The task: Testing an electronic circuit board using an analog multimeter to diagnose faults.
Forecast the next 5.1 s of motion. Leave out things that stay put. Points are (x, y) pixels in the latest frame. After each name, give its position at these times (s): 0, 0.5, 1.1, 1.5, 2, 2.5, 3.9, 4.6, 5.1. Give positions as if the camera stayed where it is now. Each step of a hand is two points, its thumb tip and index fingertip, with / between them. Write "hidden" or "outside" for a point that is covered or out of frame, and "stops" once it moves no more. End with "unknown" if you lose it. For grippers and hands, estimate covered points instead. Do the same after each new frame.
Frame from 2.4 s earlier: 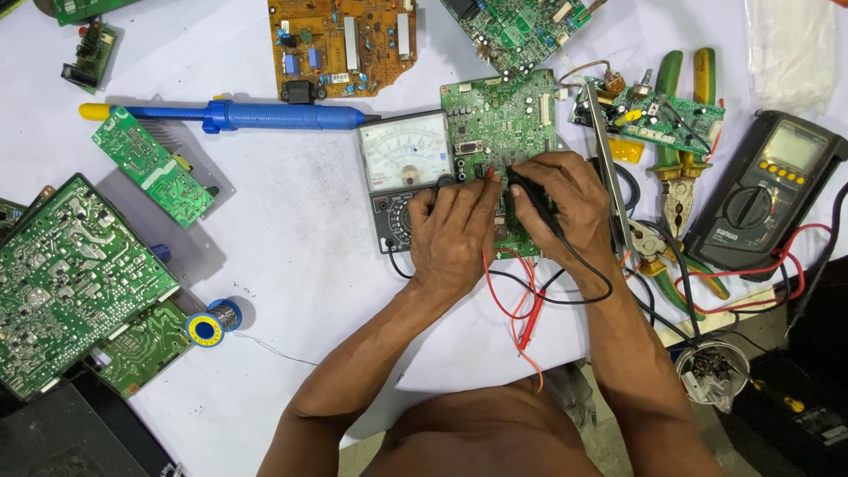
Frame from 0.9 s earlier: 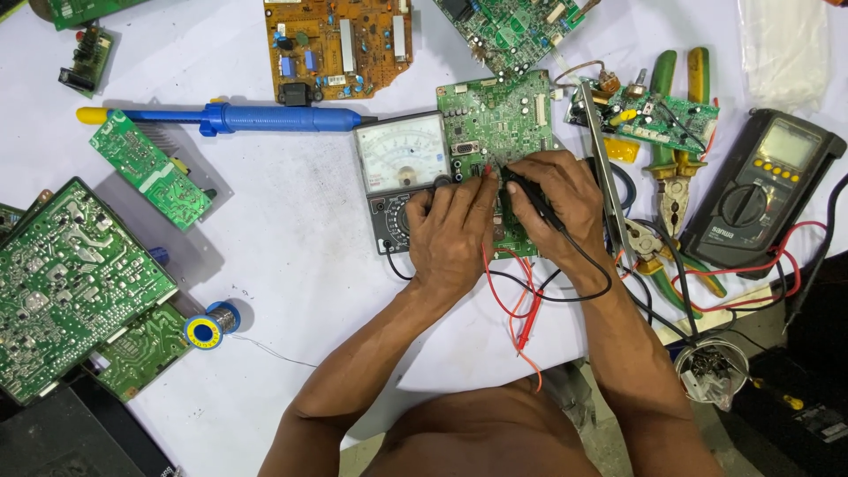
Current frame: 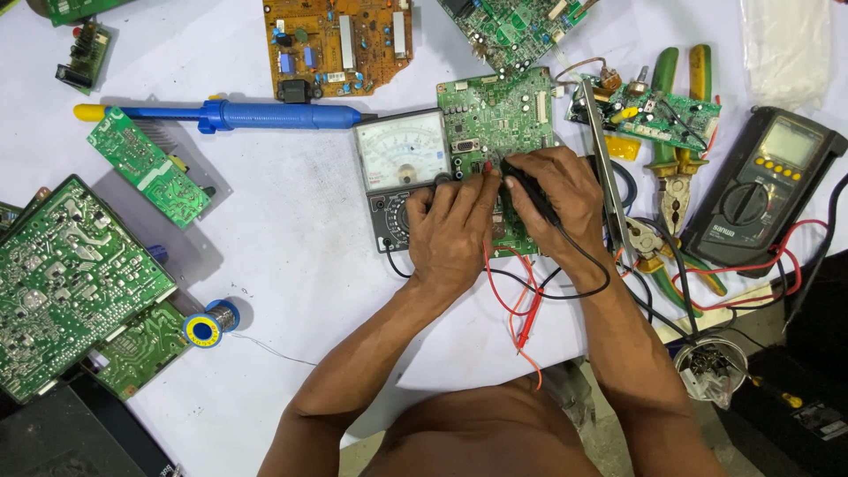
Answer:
black multimeter probe: (531, 189) (535, 189) (534, 190) (532, 191) (537, 160) (539, 167) (541, 182) stops
red multimeter probe: (488, 168) (487, 168) (490, 167) (490, 170) (489, 203) (473, 220) (478, 237) (473, 228) (492, 173)
left hand: (485, 197)/(495, 169) (487, 195)/(494, 168) (485, 197)/(497, 169) (487, 199)/(497, 172) (495, 173)/(497, 156) (486, 184)/(496, 168) (489, 189)/(495, 176) stops
right hand: (509, 175)/(506, 157) (514, 177)/(513, 160) (509, 175)/(506, 159) (506, 176)/(503, 158) (508, 152)/(507, 142) (506, 160)/(510, 147) (506, 176)/(508, 167) stops

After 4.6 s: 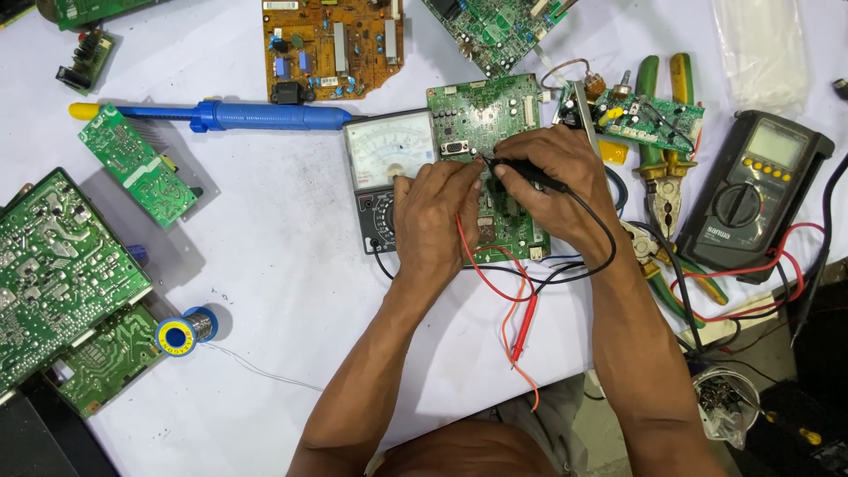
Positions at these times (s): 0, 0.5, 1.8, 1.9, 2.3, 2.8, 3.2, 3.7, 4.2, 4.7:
red multimeter probe: (460, 219) (478, 162) stops

